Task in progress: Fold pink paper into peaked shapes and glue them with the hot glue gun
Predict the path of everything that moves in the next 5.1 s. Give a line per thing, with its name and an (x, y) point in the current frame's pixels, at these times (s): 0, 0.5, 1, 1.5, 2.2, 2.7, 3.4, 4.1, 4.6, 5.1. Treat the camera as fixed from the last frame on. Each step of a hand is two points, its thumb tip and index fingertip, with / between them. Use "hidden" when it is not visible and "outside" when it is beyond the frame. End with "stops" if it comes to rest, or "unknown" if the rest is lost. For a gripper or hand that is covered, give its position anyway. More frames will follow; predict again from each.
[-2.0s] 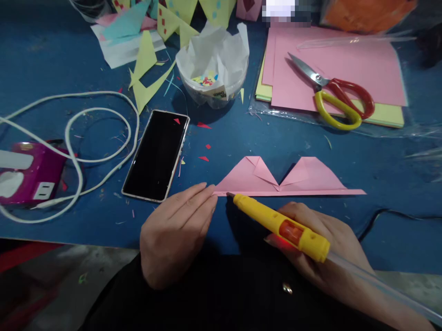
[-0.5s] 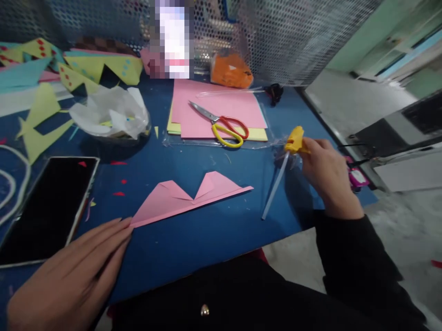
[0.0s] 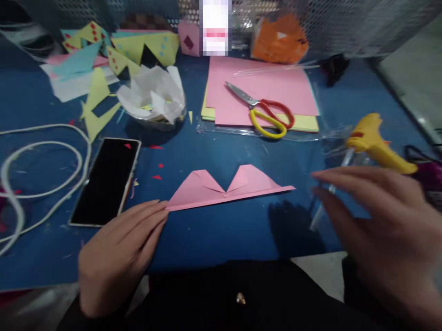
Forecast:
left hand: (162, 224)/(171, 211) (170, 216)/(176, 214) (196, 206)/(198, 210) (197, 204)/(199, 209) (203, 203)/(205, 208) (204, 200)/(205, 208) (227, 226)/(224, 206) (227, 233)/(226, 206) (226, 231)/(229, 205) (225, 228)/(230, 204)
right hand: (314, 184)/(314, 171) (250, 194)/(240, 198) (248, 201)/(237, 205) (242, 202)/(232, 203) (233, 202)/(225, 204) (230, 199)/(228, 204) (234, 196)/(233, 199) (236, 237)/(232, 205) (256, 227)/(260, 197) (267, 221)/(274, 195)

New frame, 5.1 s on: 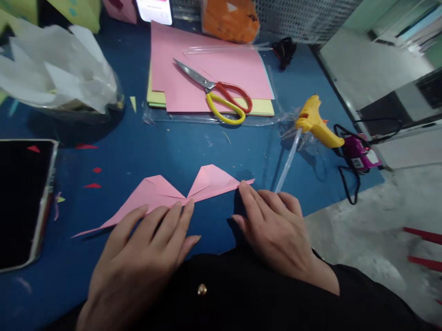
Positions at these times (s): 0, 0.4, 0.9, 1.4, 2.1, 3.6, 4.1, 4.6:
folded pink paper with two peaks: (186, 196) (186, 197) (184, 201) (184, 202) (183, 204) (184, 204) (183, 204) (185, 200)
left hand: (192, 229)/(195, 203) (195, 229)/(196, 206) (190, 239)/(185, 215) (180, 256)/(172, 221) (143, 263)/(129, 231) (153, 272)/(141, 227) (135, 266)/(128, 234) (183, 262)/(178, 220)
right hand: (235, 213)/(240, 185) (234, 216)/(238, 187) (202, 241)/(185, 217) (196, 236)/(185, 216) (203, 230)/(186, 213) (208, 226)/(185, 214) (208, 227)/(185, 213) (209, 228)/(193, 210)

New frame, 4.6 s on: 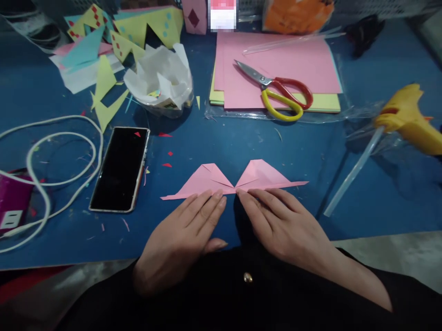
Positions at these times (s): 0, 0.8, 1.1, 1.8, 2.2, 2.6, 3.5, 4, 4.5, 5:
left hand: (228, 239)/(226, 202) (231, 234)/(242, 200) (234, 231)/(241, 199) (236, 235)/(243, 199) (243, 240)/(240, 200) (216, 239)/(203, 197) (238, 232)/(239, 200) (239, 227)/(241, 197) (246, 235)/(241, 201) (192, 229)/(185, 197)
right hand: (258, 214)/(242, 196) (308, 200)/(301, 177) (276, 209)/(267, 187) (303, 203)/(301, 179) (254, 217)/(242, 196) (257, 213)/(239, 194) (257, 215)/(240, 196) (308, 201)/(297, 179) (255, 219)/(242, 198) (295, 208)/(296, 183)

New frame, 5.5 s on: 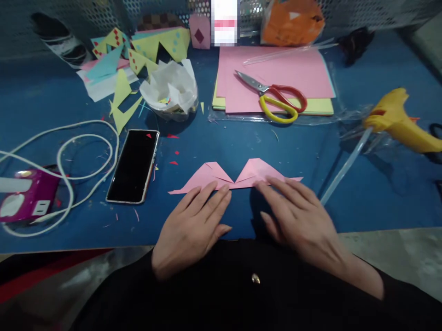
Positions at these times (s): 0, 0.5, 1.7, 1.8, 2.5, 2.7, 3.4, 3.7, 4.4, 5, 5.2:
folded pink paper with two peaks: (234, 181) (234, 181) (235, 181) (235, 181) (234, 182) (235, 182) (248, 180) (248, 177) (248, 171) (276, 151) (310, 166)
left hand: (230, 222)/(231, 196) (241, 223)/(240, 194) (235, 225)/(234, 194) (235, 224)/(235, 193) (176, 211)/(177, 188) (203, 205)/(207, 192) (241, 178)/(236, 179) (235, 168)/(227, 180) (235, 163)/(230, 177) (199, 163)/(199, 164) (194, 158)/(196, 140)
right hand: (264, 209)/(258, 185) (276, 202)/(275, 177) (244, 224)/(241, 192) (238, 224)/(236, 189) (283, 195)/(281, 177) (276, 185)/(259, 181) (266, 179)/(264, 185) (302, 158)/(300, 166) (294, 147)/(281, 141) (352, 132)/(344, 139) (311, 179)/(297, 169)

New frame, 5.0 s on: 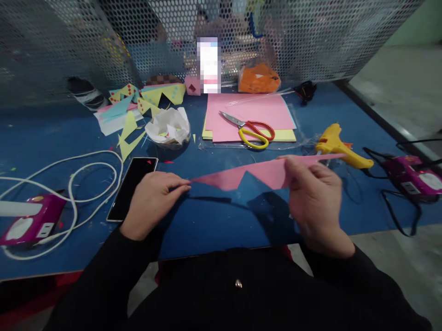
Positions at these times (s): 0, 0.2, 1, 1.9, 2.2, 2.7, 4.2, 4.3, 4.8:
folded pink paper with two peaks: (247, 173) (263, 183) (222, 184) stops
left hand: (191, 184)/(191, 184) (187, 180)/(188, 166) (222, 217)/(227, 215) (222, 206)/(220, 210) (221, 205)/(219, 210) (223, 205)/(218, 211) (226, 233)/(230, 213) (224, 232)/(229, 212) (227, 235)/(231, 211)
right hand: (290, 159)/(288, 164) (267, 192)/(253, 186) (237, 211)/(230, 214) (233, 204)/(235, 207) (233, 202)/(237, 205) (232, 202)/(237, 205) (239, 235)/(234, 217) (237, 237)/(232, 217) (235, 240)/(230, 215)

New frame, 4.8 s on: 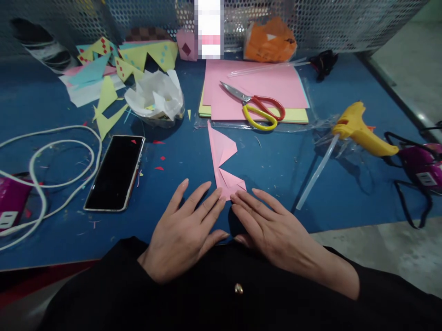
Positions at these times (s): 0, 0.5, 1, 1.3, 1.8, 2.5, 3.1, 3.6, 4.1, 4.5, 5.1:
folded pink paper with two peaks: (222, 166) (221, 165) (221, 164) (221, 165) (222, 166) (215, 168) (195, 214) (224, 163) (220, 166) stops
left hand: (226, 226)/(230, 201) (227, 226)/(228, 200) (225, 226)/(229, 199) (227, 226)/(225, 199) (218, 224)/(220, 204) (207, 201)/(206, 206) (137, 224)/(120, 240) (218, 205)/(215, 188) (215, 197)/(227, 193) (213, 203)/(219, 198) (218, 204)/(218, 204)
right hand: (234, 232)/(229, 205) (233, 231)/(228, 208) (232, 232)/(227, 205) (232, 231)/(227, 207) (249, 223)/(245, 215) (263, 192)/(258, 176) (245, 194)/(235, 178) (253, 184)/(245, 176) (255, 187)/(243, 174) (236, 204)/(228, 203) (236, 198)/(232, 199)

